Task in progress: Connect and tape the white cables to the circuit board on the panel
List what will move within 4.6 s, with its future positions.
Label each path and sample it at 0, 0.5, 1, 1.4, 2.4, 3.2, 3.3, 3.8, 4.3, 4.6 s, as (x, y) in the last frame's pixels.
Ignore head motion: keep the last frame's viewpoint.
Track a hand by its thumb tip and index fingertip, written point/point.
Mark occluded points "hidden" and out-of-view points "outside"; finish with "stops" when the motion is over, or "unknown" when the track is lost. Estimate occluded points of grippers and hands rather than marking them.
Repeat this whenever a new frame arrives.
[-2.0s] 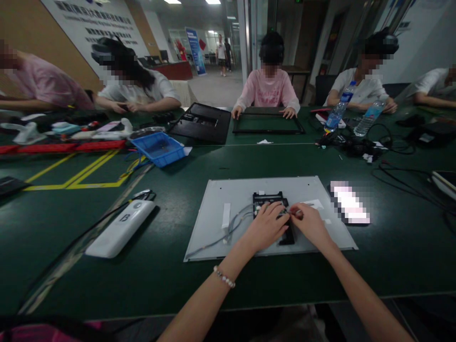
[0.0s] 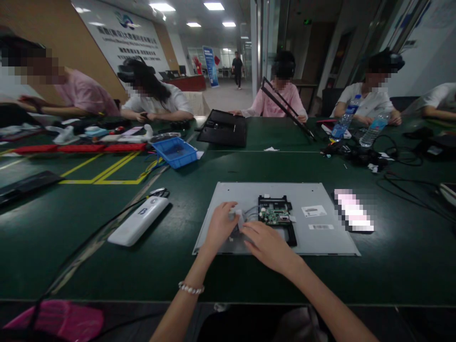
long white tape strip: (240, 219) (239, 217) (242, 223) (241, 219) hidden (235, 208) stops
small white tape piece: (266, 197) (266, 197) (266, 197) (266, 197) (266, 197) (266, 197) (266, 197) (266, 197) (274, 191) (280, 192)
flat white ribbon cable: (292, 218) (292, 218) (294, 219) (294, 216) (304, 211) (303, 210) (303, 209) (303, 210) hidden hidden
thin grey-white wire bundle: (241, 228) (245, 223) (248, 216) (252, 212) (252, 212) (252, 212) (252, 212) hidden hidden hidden
left hand: (236, 214)/(238, 204) (240, 229)/(245, 219) (243, 229)/(247, 219) (243, 239)/(249, 238) (251, 211)/(253, 209) (271, 191)/(271, 193) (272, 192)/(272, 194) (268, 205)/(265, 186) (271, 220)/(266, 192) (269, 220)/(265, 192)
right hand: (249, 244)/(240, 233) (246, 259)/(238, 244) (294, 224)/(287, 217) (296, 221)/(292, 214) (308, 212)/(305, 206) (308, 215)/(302, 211) (308, 215)/(302, 211) (307, 211)/(302, 207) (275, 193)/(272, 189) (273, 192)/(270, 191)

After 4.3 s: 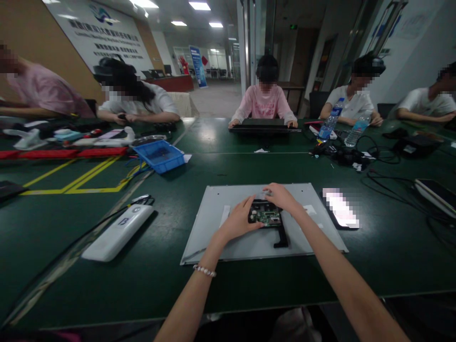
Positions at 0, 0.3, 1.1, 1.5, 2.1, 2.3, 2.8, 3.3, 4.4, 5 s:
small white tape piece: (265, 194) (272, 195) (287, 198) (287, 198) (286, 198) (283, 198) (276, 198) (270, 198) stops
flat white ribbon cable: hidden hidden (294, 210) (295, 211) hidden hidden hidden hidden (286, 215) (285, 216)
left hand: (262, 225)/(256, 196) (260, 224)/(256, 196) (261, 224)/(255, 196) (262, 224)/(255, 196) (262, 225)/(254, 196) (262, 225)/(254, 196) (262, 226)/(254, 196) (262, 225)/(254, 195) (263, 217)/(260, 194) (279, 226)/(285, 221)
right hand: (266, 197)/(263, 192) (264, 195)/(261, 194) (295, 208)/(291, 204) (298, 208)/(296, 208) (287, 197)/(285, 198) (276, 197)/(273, 197) (273, 201)/(270, 202) (280, 198)/(274, 196) (291, 215)/(287, 213) (288, 219)/(283, 217)

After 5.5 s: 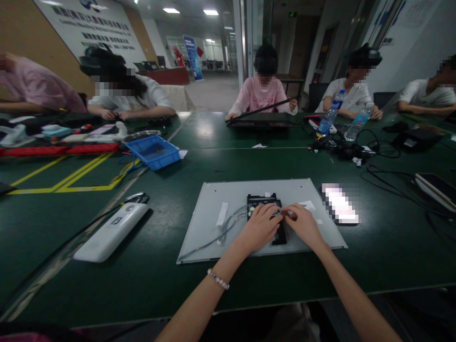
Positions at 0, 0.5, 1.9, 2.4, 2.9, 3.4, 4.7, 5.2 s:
long white tape strip: (222, 214) (222, 214) (231, 223) (228, 220) (235, 229) (234, 230) (231, 215) (217, 212)
thin grey-white wire bundle: (224, 233) (224, 233) (227, 238) (235, 228) (237, 222) (234, 223) (232, 226) (232, 226)
left hand: (278, 225)/(285, 218) (235, 202)/(239, 191) (225, 215)/(227, 207) (234, 230)/(236, 224) (234, 231)/(234, 218) (230, 224)/(233, 216) (232, 227)/(235, 226) (227, 220)/(227, 223)
right hand: (287, 216)/(282, 213) (292, 213)/(286, 211) (234, 256)/(229, 242) (238, 264)/(231, 246) (249, 263)/(240, 242) (270, 199)/(267, 198) (287, 225)/(280, 212) (288, 227)/(283, 216)

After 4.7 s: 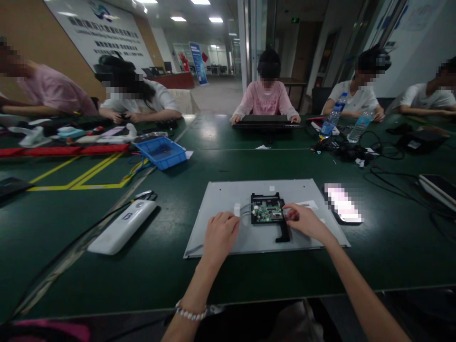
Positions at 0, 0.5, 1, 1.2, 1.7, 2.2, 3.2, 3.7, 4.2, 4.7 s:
long white tape strip: (237, 210) (223, 207) stops
small white tape piece: (272, 188) (272, 188) (272, 188) (272, 188) (272, 188) (272, 187) (286, 192) stops
flat white ribbon cable: (286, 212) (289, 215) (298, 209) (301, 209) hidden hidden hidden hidden hidden hidden
thin grey-white wire bundle: (244, 211) (244, 211) (244, 211) (244, 211) (244, 211) (233, 220) (236, 218) (225, 232) stops
left hand: (237, 222)/(240, 222) (232, 216)/(232, 219) (229, 218)/(230, 222) (232, 219)/(231, 220) (231, 222)/(237, 219) (225, 220)/(230, 218) (234, 221)/(234, 215) (262, 227)/(261, 190) (262, 224)/(259, 186) (260, 223)/(257, 188)
right hand: (290, 222)/(283, 210) (291, 224)/(286, 214) (302, 209)/(297, 208) (311, 215)/(302, 210) (293, 200)/(285, 195) (273, 190)/(273, 189) (291, 195)/(288, 193) (276, 215)/(274, 188) (291, 195)/(286, 189) (290, 194)/(287, 193)

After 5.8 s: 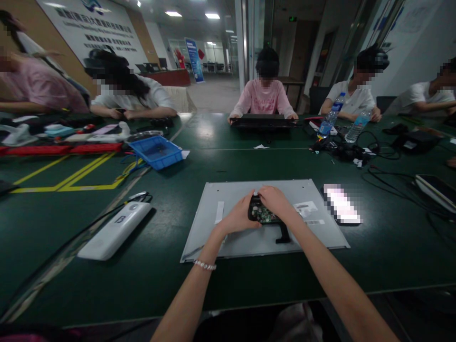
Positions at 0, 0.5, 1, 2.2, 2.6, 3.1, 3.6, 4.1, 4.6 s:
flat white ribbon cable: hidden hidden (302, 210) (288, 211) stops
left hand: (259, 226)/(255, 189) (260, 226)/(255, 189) (266, 223)/(265, 192) (282, 225)/(286, 207) (283, 227)/(287, 215) (283, 225)/(286, 215) (285, 228)/(287, 213) (284, 228)/(286, 216) (269, 210)/(273, 199)
right hand: (263, 195)/(261, 197) (284, 196)/(279, 191) (308, 212)/(303, 209) (294, 211)/(291, 209) (292, 212)/(288, 212) stops

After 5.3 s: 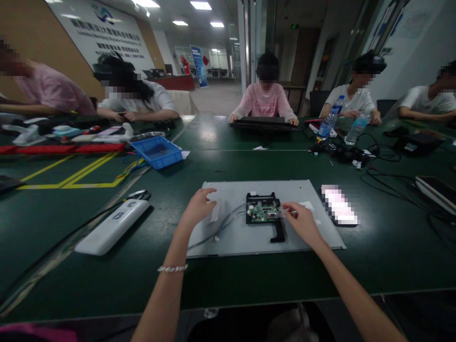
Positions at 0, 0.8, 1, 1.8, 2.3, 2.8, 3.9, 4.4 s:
long white tape strip: (216, 210) (224, 207) (231, 217) stops
left hand: (216, 202)/(218, 192) (220, 202)/(223, 201) (227, 209)/(229, 210) (223, 209)/(227, 199) (228, 220)/(233, 214) (226, 227)/(232, 211) (225, 206)/(229, 204) unknown
right hand: (288, 212)/(282, 207) (290, 212)/(284, 206) (279, 212)/(271, 204) (235, 231)/(232, 231) (234, 234)/(231, 234) (230, 242)/(230, 242) (289, 204)/(285, 206) (288, 206)/(285, 209)

